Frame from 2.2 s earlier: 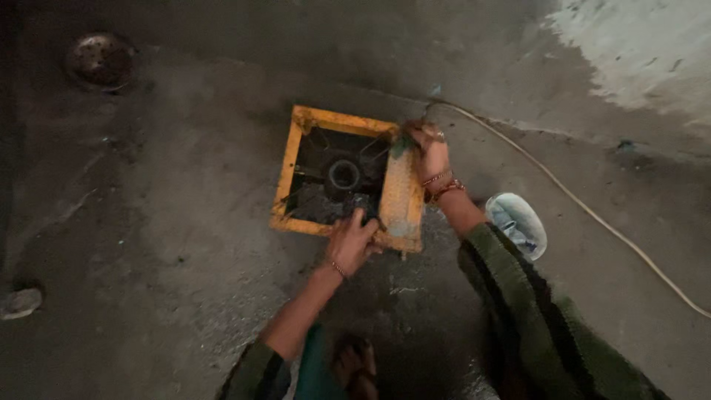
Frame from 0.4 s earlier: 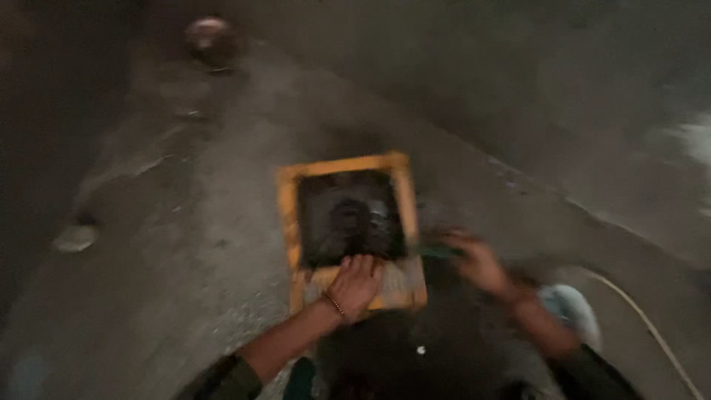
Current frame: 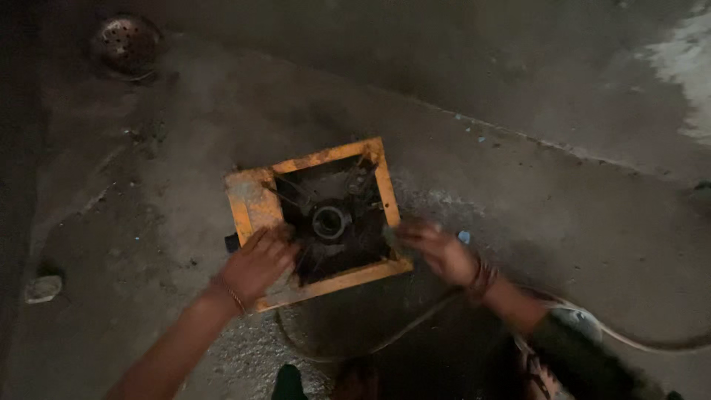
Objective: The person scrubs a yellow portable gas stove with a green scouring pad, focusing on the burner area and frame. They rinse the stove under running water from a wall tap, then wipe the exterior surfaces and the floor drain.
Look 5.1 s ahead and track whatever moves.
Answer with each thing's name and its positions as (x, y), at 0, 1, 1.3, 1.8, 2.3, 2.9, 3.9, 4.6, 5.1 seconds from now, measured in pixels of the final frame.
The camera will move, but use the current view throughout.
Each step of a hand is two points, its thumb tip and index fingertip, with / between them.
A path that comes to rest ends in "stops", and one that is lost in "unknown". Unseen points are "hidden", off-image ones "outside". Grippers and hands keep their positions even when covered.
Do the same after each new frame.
yellow portable gas stove: (319, 222) (301, 218) (301, 216) (300, 215) (325, 252) (326, 264) (333, 258) (339, 260) (340, 241)
green scouring pad: (394, 239) (366, 178) (383, 262) (411, 255) (413, 203) (345, 205) (317, 203) (282, 212) (285, 197)
left hand: (272, 288)/(293, 249) (354, 283)/(345, 230) (356, 272)/(344, 242) (352, 246)/(337, 236) (364, 329)/(366, 307) (402, 348)/(401, 304) (411, 335)/(406, 289) (415, 329)/(415, 293) (415, 326)/(418, 288)
right hand: (423, 234)/(405, 225) (392, 207)/(375, 193) (414, 277)/(393, 267) (427, 269)/(416, 249) (437, 215)/(417, 205) (362, 178)/(343, 183) (355, 196)/(335, 193) (313, 193)/(288, 198) (309, 187)/(282, 193)

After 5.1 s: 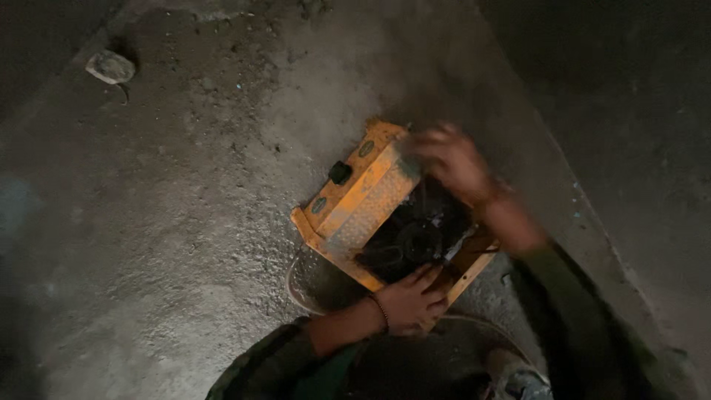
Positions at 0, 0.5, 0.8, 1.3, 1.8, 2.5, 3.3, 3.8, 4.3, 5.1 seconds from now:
yellow portable gas stove: (397, 224) (404, 224) (405, 222) (404, 213) (408, 228) (366, 263) (365, 257) (381, 230) (371, 227) (381, 232)
green scouring pad: (408, 160) (359, 212) (384, 184) (396, 153) (380, 199) (380, 198) (379, 196) (353, 208) (327, 220) (318, 213)
left hand: (420, 334)/(444, 305) (427, 329)/(449, 301) (428, 319)/(446, 299) (429, 320)/(450, 299) (430, 333)/(451, 306) (336, 234)/(319, 219) (338, 230)/(314, 217) (361, 241)/(306, 221) (360, 234)/(292, 220) (370, 243)/(297, 221)
right hand: (432, 166)/(411, 155) (416, 173)/(416, 168) (410, 183)/(403, 180) (404, 181)/(408, 167) (402, 189)/(404, 180) (400, 172)/(389, 161) (388, 194)/(386, 185) (341, 206)/(346, 202) (330, 217)/(316, 209) (341, 214)/(319, 213)

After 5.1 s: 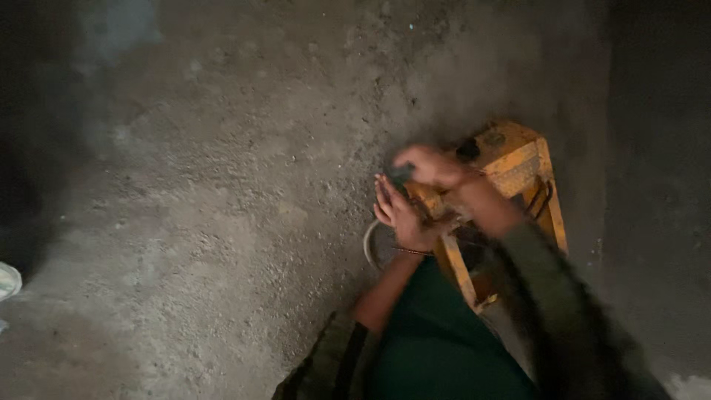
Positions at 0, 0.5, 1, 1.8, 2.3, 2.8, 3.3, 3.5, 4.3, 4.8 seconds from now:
yellow portable gas stove: (484, 211) (485, 206) (486, 213) (503, 201) (519, 195) (513, 189) (515, 207) (515, 186) (505, 195) (514, 190)
green scouring pad: (401, 176) (427, 191) (435, 178) (497, 168) (460, 214) (523, 146) (455, 206) (531, 131) (449, 184) (518, 147)
left hand: (462, 219)/(389, 179) (460, 217)/(387, 179) (465, 217)/(390, 171) (462, 225)/(420, 168) (452, 208)/(421, 159) (455, 226)/(414, 170) (456, 222)/(414, 168) (452, 220)/(412, 165) (450, 220)/(410, 159) (456, 220)/(419, 160)
right hand: (426, 182)/(403, 176) (445, 187)/(425, 182) (440, 178)/(433, 159) (483, 192)/(483, 170) (474, 204)/(472, 177) (508, 176)/(509, 161) (516, 164)/(517, 154) (518, 168)/(519, 160) (520, 154)/(524, 147) (521, 159)/(532, 158)

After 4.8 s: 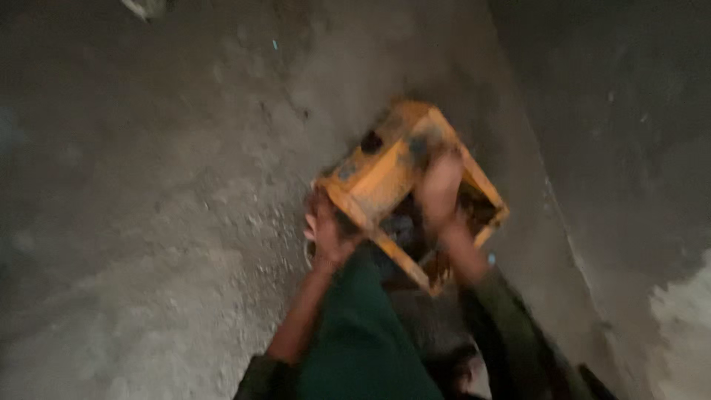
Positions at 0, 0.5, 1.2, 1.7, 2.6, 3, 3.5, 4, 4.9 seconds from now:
yellow portable gas stove: (413, 196) (406, 193) (412, 172) (411, 187) (413, 192) (434, 215) (434, 215) (434, 215) (414, 221)
green scouring pad: (419, 149) (414, 151) (430, 139) (430, 171) (449, 213) (441, 242) (563, 291) (660, 323) (427, 277)
round black burner head: (436, 220) (436, 220) (436, 220) (436, 220) (436, 220) (432, 209) (624, 274) (556, 255) (624, 316)
left hand: (375, 234)/(323, 186) (368, 229)/(315, 187) (365, 227)/(312, 182) (360, 223)/(310, 177) (391, 234)/(386, 187) (399, 231)/(408, 191) (516, 218)/(527, 237) (521, 273)/(516, 246) (420, 275)/(402, 241)
right hand: (424, 159)/(435, 155) (412, 165)/(422, 142) (442, 172)/(441, 163) (449, 165)/(445, 152) (458, 243)/(455, 234) (456, 257)/(456, 238) (560, 295)/(562, 283) (669, 324)/(664, 317) (431, 271)/(431, 257)

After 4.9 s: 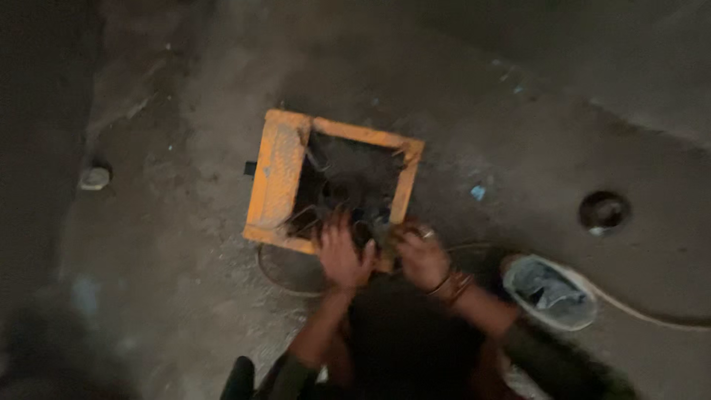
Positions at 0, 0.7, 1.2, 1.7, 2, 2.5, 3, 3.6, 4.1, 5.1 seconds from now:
yellow portable gas stove: (333, 189) (348, 127) (375, 100) (366, 100) (356, 115) (352, 143) (375, 167) (393, 142) (369, 147) (276, 148)
green scouring pad: (388, 238) (464, 171) (372, 179) (404, 162) (369, 218) (460, 210) (365, 170) (343, 154) (472, 111) (290, 73)
left hand: (372, 239)/(342, 211) (407, 161)/(394, 166) (316, 162)/(303, 146) (332, 170)/(310, 141) (349, 199)/(354, 157) (370, 189)/(353, 177) (341, 99)/(344, 140) (342, 55)/(370, 118) (371, 114)/(354, 149) (181, 198)/(189, 203)
right hand: (395, 230)/(383, 216) (475, 182)/(470, 157) (397, 200)/(398, 174) (399, 188)/(401, 169) (398, 223)/(394, 204) (450, 211)/(467, 203) (384, 190)/(375, 166) (371, 164)/(376, 156) (453, 139)/(461, 129) (299, 98)/(265, 56)

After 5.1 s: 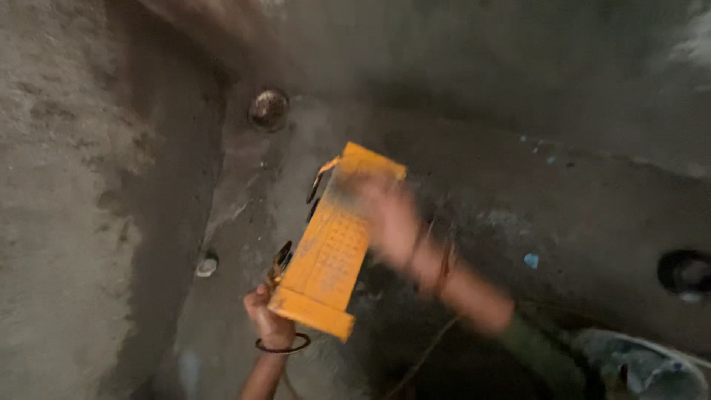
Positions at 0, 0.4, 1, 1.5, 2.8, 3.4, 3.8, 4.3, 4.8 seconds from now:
yellow portable gas stove: (331, 239) (345, 258) (365, 252) (369, 264) (362, 301) (356, 299) (364, 283) (374, 270) (383, 266)
green scouring pad: (347, 194) (346, 261) (482, 234) (447, 271) (349, 224) (370, 250) (372, 240) (361, 183) (386, 213)
left hand: (258, 293)/(264, 298) (286, 287)/(284, 308) (382, 327)/(372, 322) (433, 347)/(411, 309) (444, 339)/(429, 352) (441, 334)/(427, 331) (444, 343)/(440, 340) (451, 334)/(448, 335) (455, 326)/(452, 323)
right hand: (355, 210)/(328, 187) (394, 242)/(374, 219) (484, 246)/(475, 226) (468, 268)/(442, 263) (370, 239)/(363, 230) (384, 245)/(369, 237) (384, 232)/(359, 223) (389, 197)/(375, 185) (397, 204)/(383, 193)

